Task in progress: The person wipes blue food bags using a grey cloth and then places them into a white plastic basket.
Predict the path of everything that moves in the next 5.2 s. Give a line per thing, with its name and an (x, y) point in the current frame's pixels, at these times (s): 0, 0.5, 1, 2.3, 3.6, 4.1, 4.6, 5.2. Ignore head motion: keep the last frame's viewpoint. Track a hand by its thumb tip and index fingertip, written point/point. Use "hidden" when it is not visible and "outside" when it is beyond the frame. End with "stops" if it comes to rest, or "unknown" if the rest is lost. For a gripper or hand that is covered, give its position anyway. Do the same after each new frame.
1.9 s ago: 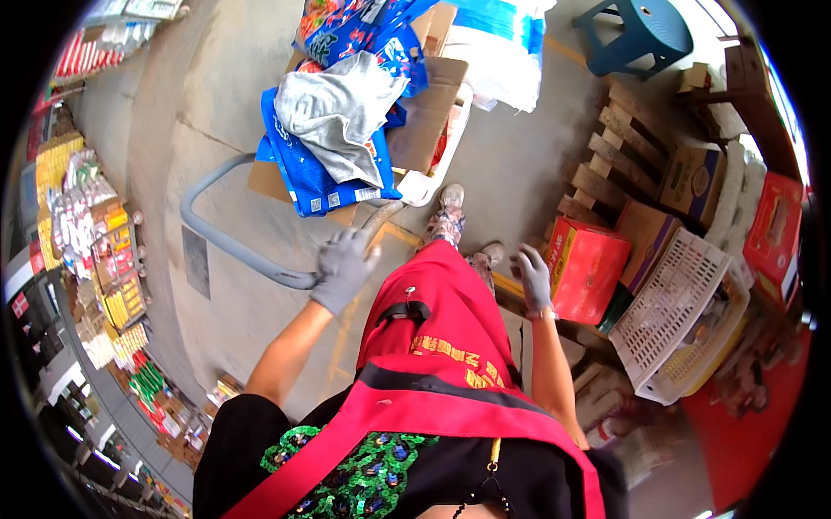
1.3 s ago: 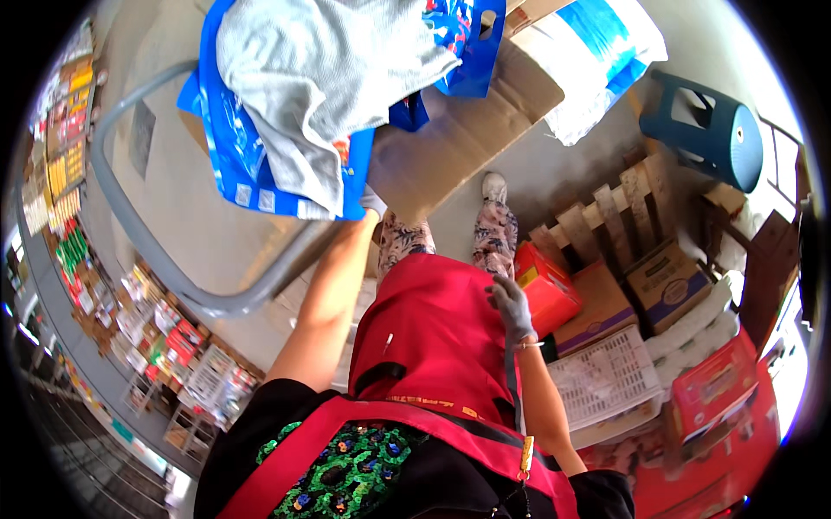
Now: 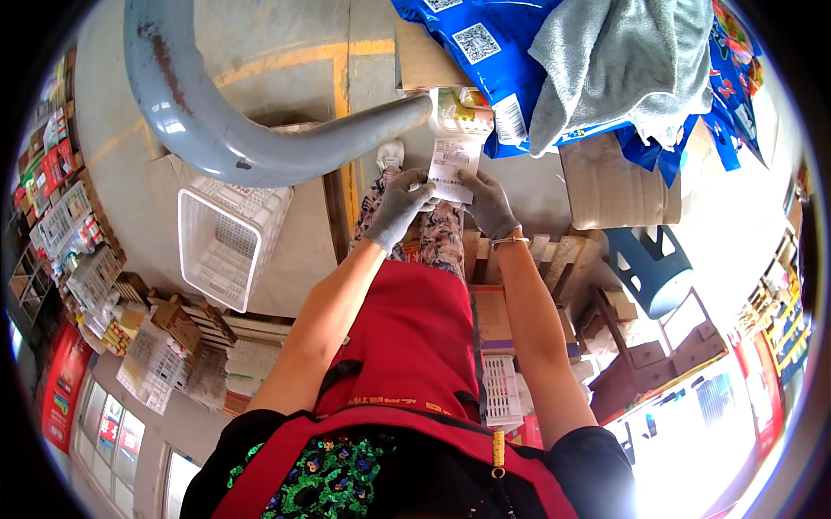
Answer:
grey cloth: (621, 65) (621, 65) (621, 65) (621, 65) (656, 52) hidden (585, 77) hidden
blue food bag: (522, 67) (522, 67) (522, 67) (522, 67) (562, 19) hidden outside (578, 19)
white paper receipt: (453, 170) (454, 168) (452, 166) (453, 134) stops
left hand: (435, 186)/(438, 179) (434, 185)/(438, 180) (436, 180)/(440, 175) (399, 187)/(402, 176) outside unknown
right hand: (463, 172)/(452, 168) (475, 188)/(465, 179) (510, 244)/(506, 236) (727, 122)/(728, 91) (654, 91)/(672, 48) unknown

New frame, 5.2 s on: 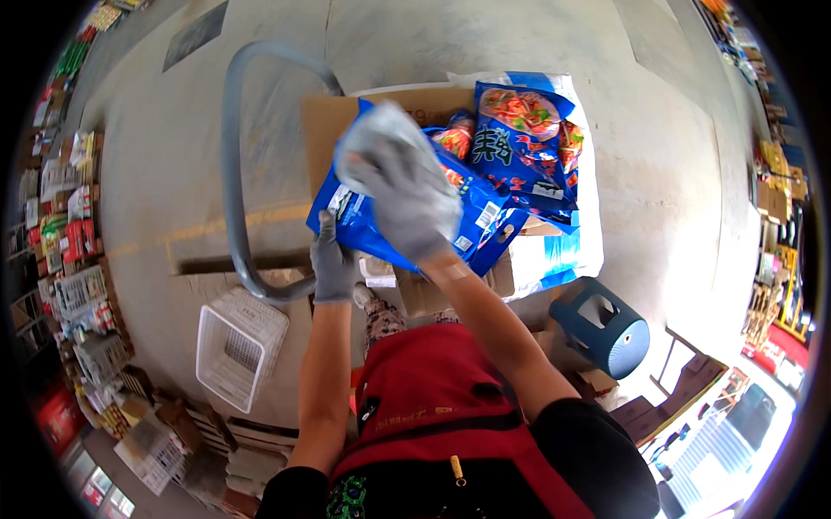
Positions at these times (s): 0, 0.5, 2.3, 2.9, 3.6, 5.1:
grey cloth: (390, 158) (498, 192) (399, 202) (418, 250) (471, 241) (398, 335)
blue food bag: (409, 201) (397, 201) (404, 249) (410, 236) (417, 272) (236, 336)
left hand: (324, 210)/(339, 200) (326, 213)/(334, 207) (347, 263)/(368, 252) (376, 286)/(379, 275) (374, 317)/(380, 323) (271, 376)/(271, 371)
right hand: (391, 186)/(373, 162) (502, 213)/(501, 182) (390, 241)/(371, 218) (424, 273)/(410, 263) (479, 272)/(462, 248) (401, 338)/(398, 313)

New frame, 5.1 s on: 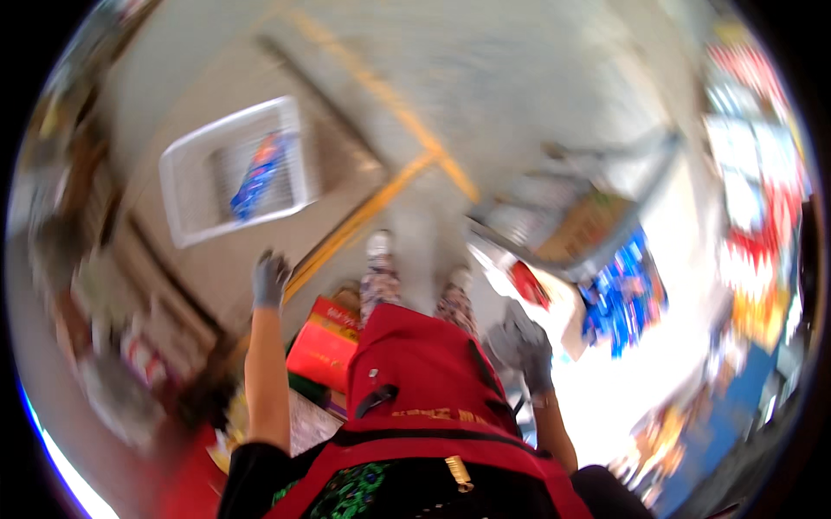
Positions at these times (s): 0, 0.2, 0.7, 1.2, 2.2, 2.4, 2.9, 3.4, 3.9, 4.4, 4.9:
grey cloth: (512, 337) (528, 346) (671, 343) (630, 320) (624, 281) (632, 297) (627, 289) (633, 302) (623, 304) (559, 366) (570, 306)
blue food bag: (639, 292) (639, 292) (639, 292) (624, 281) (591, 324) (602, 325) (596, 332) (593, 332) (600, 311) (591, 312) (601, 292)
left hand: (278, 256)/(277, 248) (414, 308)/(420, 305) (628, 299)/(626, 288) (644, 264)/(633, 259) (600, 294)/(600, 280) (611, 304)/(612, 286) (613, 308)/(611, 292) (606, 304)/(611, 290) (608, 280)/(604, 269) (620, 273)/(615, 266) (641, 262)/(633, 254)
right hand: (520, 343)/(523, 321) (541, 357)/(547, 338) (663, 345)/(673, 335) (619, 327)/(629, 320) (613, 292)/(619, 273) (619, 304)/(627, 294) (612, 304)/(621, 286) (617, 308)/(630, 291) (620, 310)/(626, 295) (546, 366)/(557, 354) (556, 300)/(566, 293)

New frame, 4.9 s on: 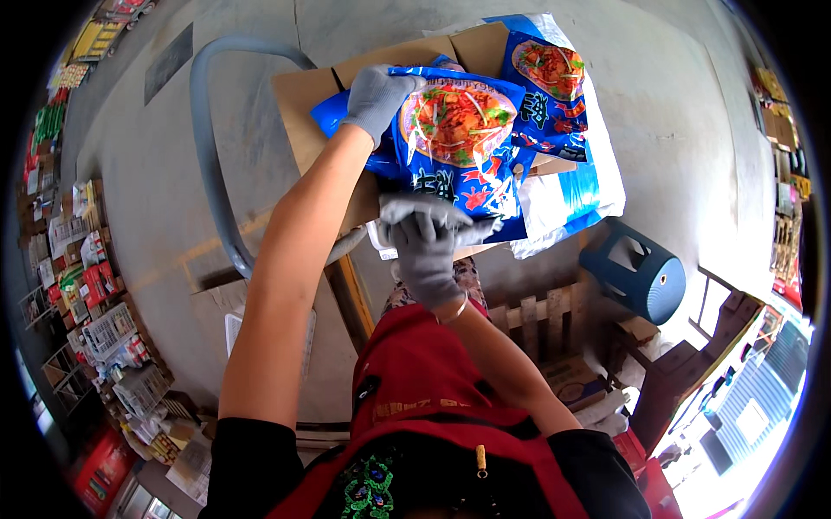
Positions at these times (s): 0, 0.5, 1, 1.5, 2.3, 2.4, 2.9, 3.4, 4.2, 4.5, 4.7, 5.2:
grey cloth: (431, 218) (537, 135) (520, 205) (432, 205) (469, 224) (511, 229) (468, 229) (575, 276) (478, 223) (496, 223) (523, 224) (395, 161)
blue food bag: (457, 153) (454, 158) (445, 159) (457, 149) (448, 149) (451, 151) (441, 156) (448, 159) (452, 151) (447, 153) (436, 157) (447, 165)
left hand: (424, 80)/(415, 85) (409, 67)/(399, 73) (405, 73)/(403, 77) (404, 82)/(402, 90) (396, 74)/(388, 82) (396, 73)/(388, 80) (388, 72)/(379, 81) (392, 209)/(373, 201) (391, 235)/(401, 232) (379, 225)/(385, 224) (368, 225)/(373, 220) (377, 233)/(384, 223)
right hand: (402, 240)/(401, 223) (526, 152)/(529, 125) (520, 213)/(529, 188) (409, 233)/(403, 216) (446, 251)/(432, 233) (480, 252)/(469, 236) (448, 252)/(437, 232) (588, 282)/(604, 258) (457, 247)/(446, 224) (483, 241)/(485, 227) (545, 225)/(542, 206) (406, 193)/(382, 189)

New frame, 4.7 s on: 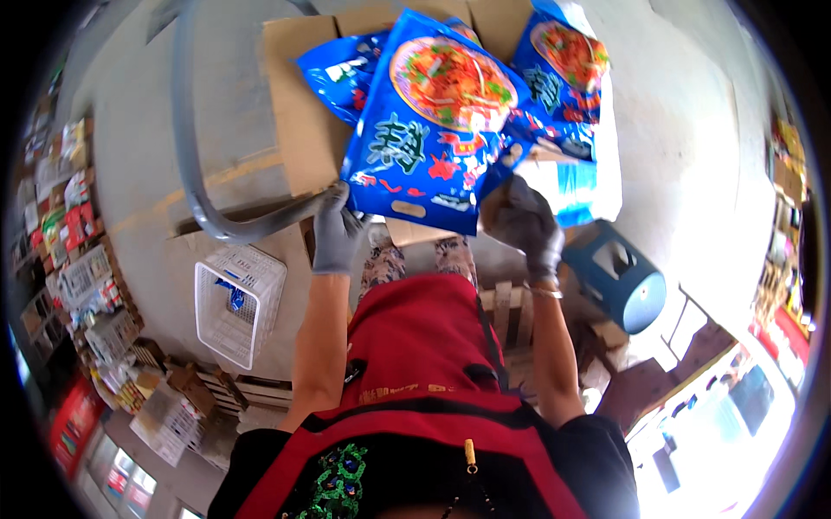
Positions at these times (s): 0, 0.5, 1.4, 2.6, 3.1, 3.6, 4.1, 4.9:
grey cloth: (513, 210) (386, 119) (489, 204) (561, 152) (507, 137) (434, 124) (606, 87) (445, 29)
blue food bag: (432, 123) (443, 133) (432, 132) (449, 178) (412, 200) (425, 194) (394, 62) (392, 119)
left hand: (347, 184)/(353, 180) (354, 194)/(364, 184) (487, 131)/(481, 87) (361, 165)/(371, 169) (334, 177)/(345, 173) (364, 191)/(367, 170) (460, 215)/(490, 181) (372, 191)/(371, 184)
right hand: (536, 216)/(537, 196) (392, 155)/(366, 148) (469, 223)/(476, 194) (553, 178)/(558, 146) (496, 153)/(500, 124) (444, 175)/(433, 136) (635, 108)/(643, 70) (427, 45)/(435, 25)

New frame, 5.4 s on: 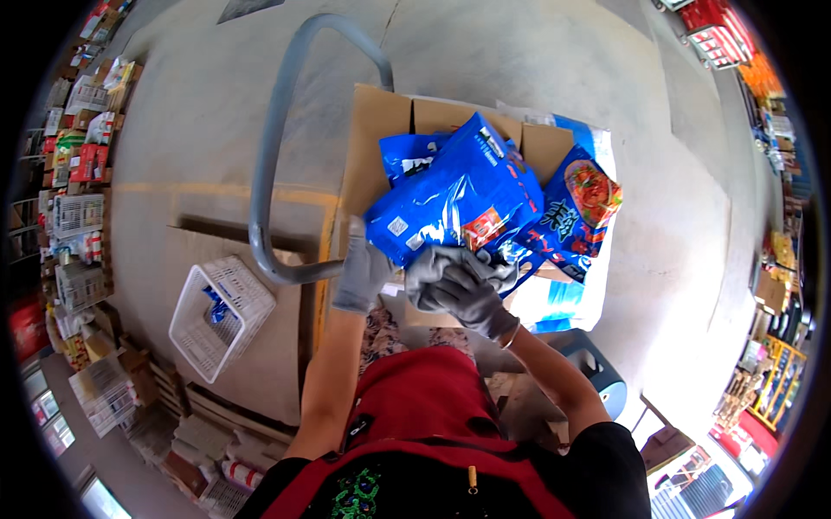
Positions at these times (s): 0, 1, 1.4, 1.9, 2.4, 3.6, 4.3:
grey cloth: (452, 272) (521, 161) (466, 311) (485, 237) (309, 385) (284, 311) (329, 327)
blue food bag: (454, 201) (446, 231) (440, 226) (384, 259) (248, 371) (247, 291) (247, 291)
left hand: (356, 218)/(390, 209) (413, 246)/(406, 229) (480, 196)/(444, 184) (388, 337)/(360, 293) (189, 398)/(188, 390) (227, 349)/(232, 349) (220, 306)/(220, 308)
right hand: (444, 298)/(436, 291) (517, 185)/(522, 167) (457, 325)/(463, 309) (473, 279)/(479, 249) (307, 371)/(300, 362) (280, 305)/(281, 297) (329, 325)/(330, 321)

